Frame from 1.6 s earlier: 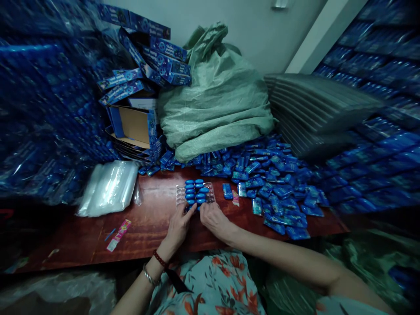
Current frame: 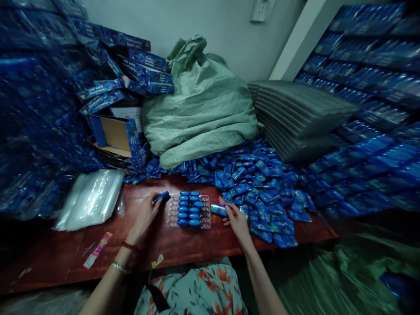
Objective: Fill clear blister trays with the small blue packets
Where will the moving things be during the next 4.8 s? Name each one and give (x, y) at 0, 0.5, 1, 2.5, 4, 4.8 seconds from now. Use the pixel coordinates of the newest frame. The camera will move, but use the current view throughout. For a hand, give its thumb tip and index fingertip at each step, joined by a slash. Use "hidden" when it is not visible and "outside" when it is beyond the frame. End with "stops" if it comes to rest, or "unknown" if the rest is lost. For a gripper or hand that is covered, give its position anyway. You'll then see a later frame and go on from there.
small blue packet: (219, 210) (217, 211) (206, 195) (203, 194) stops
small blue packet: (161, 197) (153, 198) (156, 193) (173, 194) stops
left hand: (162, 197)/(162, 194) (157, 204)/(156, 195) (156, 193)/(155, 190) (192, 221)/(187, 203) (189, 217)/(192, 200) (219, 188)/(215, 185)
right hand: (225, 207)/(223, 204) (224, 216)/(221, 206) (211, 197)/(208, 192) (205, 210)/(203, 204) (187, 212)/(189, 193) (219, 217)/(218, 200)

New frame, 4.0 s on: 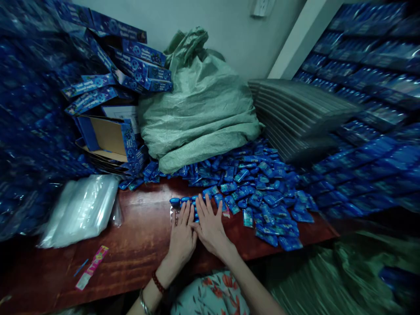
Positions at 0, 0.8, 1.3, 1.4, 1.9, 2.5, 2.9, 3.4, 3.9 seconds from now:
small blue packet: hidden (220, 214) (224, 213) (218, 207) (209, 204) (208, 200) (207, 202) (206, 203) (206, 205)
small blue packet: hidden hidden (187, 185) (162, 194) (173, 209) (175, 203) (175, 205) (174, 206) (173, 208)
small blue packet: hidden hidden hidden hidden hidden hidden hidden (253, 203) (211, 213)
left hand: (193, 224)/(196, 206) (222, 191)/(218, 187) (183, 186)/(190, 179) (163, 197)/(161, 184) (167, 213)/(168, 207) (173, 213)/(180, 211) (198, 193)/(198, 194) (217, 195)/(220, 196) (167, 194)/(168, 185)
right hand: (191, 220)/(193, 199) (224, 222)/(222, 204) (229, 215)/(231, 208) (224, 212)/(225, 203) (217, 207)/(206, 205) (216, 208)/(204, 201) (221, 199)/(208, 191) (250, 201)/(252, 195) (218, 216)/(213, 212)

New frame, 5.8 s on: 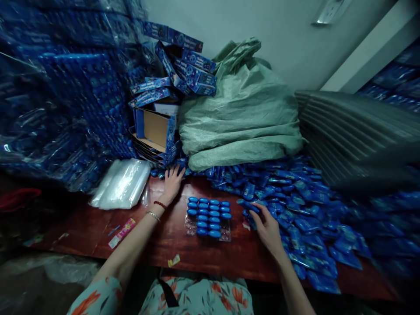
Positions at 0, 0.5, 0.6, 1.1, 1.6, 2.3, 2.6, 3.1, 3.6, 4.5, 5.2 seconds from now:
small blue packet: (251, 207) (228, 224) (227, 223) (224, 223) stops
small blue packet: hidden (168, 199) (165, 211) (182, 219) (186, 216) (188, 214) stops
small blue packet: hidden (177, 180) (177, 180) (177, 180) (177, 180) (177, 179) (175, 192) (183, 222) (184, 221) stops
small blue packet: hidden hidden hidden hidden hidden (246, 213) (246, 222) (221, 230) stops
left hand: (182, 176)/(185, 168) (168, 201)/(164, 194) (165, 212)/(165, 208) (182, 223)/(188, 216) (186, 223)/(196, 218) (177, 181)/(175, 177) (171, 198)/(175, 192) (176, 226)/(181, 220) (183, 234)/(192, 234) (182, 170)/(174, 168) (152, 223)/(150, 217)
right hand: (252, 210)/(250, 204) (238, 229)/(227, 221) (240, 230)/(224, 223) (232, 226)/(228, 220) (228, 228)/(218, 224) (249, 218)/(247, 210) (248, 229)/(245, 215) (235, 239)/(222, 230) (228, 237)/(216, 233) (254, 200)/(268, 202) (248, 237)/(253, 232)

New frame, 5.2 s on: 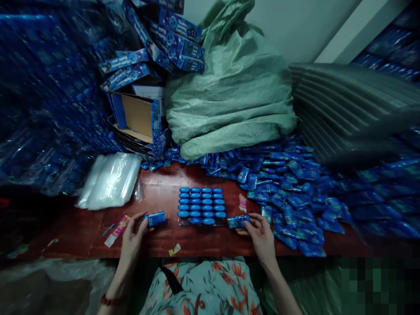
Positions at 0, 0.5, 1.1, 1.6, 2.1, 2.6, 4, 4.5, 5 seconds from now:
clear blister tray: (201, 206) (201, 206) (201, 206) (201, 206) (201, 206) (201, 206) outside outside outside
small blue packet: (156, 219) (173, 224) (166, 231) (178, 220) (180, 217) (178, 218) hidden hidden hidden
small blue packet: (238, 221) (231, 227) (221, 223) (220, 224) (217, 225) hidden hidden hidden hidden
left hand: (147, 219)/(145, 213) (168, 229)/(167, 223) (161, 239)/(162, 224) (174, 228)/(178, 218) (171, 225)/(183, 219) (173, 228)/(183, 216) unknown
right hand: (245, 221)/(249, 215) (238, 229)/(240, 221) (235, 232)/(218, 224) (228, 229)/(219, 224) (225, 230)/(215, 221) (221, 233)/(210, 227) outside unknown

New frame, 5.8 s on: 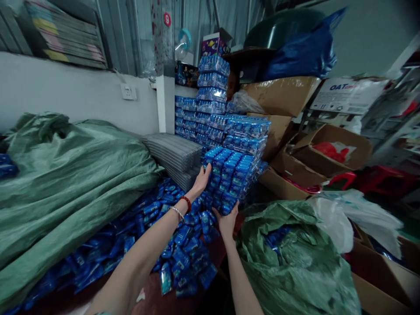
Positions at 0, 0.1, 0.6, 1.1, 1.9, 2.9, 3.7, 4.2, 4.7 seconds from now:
left hand: (210, 163)/(206, 161) (211, 161)/(207, 160) (210, 159)/(208, 159) (204, 165)/(192, 165) (198, 176)/(194, 168) unknown
right hand: (214, 206)/(238, 200) (215, 204)/(238, 197) (214, 202)/(238, 196) (211, 200)/(235, 198) (211, 214)/(209, 209) (232, 217)/(235, 215) (227, 226)/(228, 221) (215, 234)/(215, 227) (197, 233)/(202, 225)

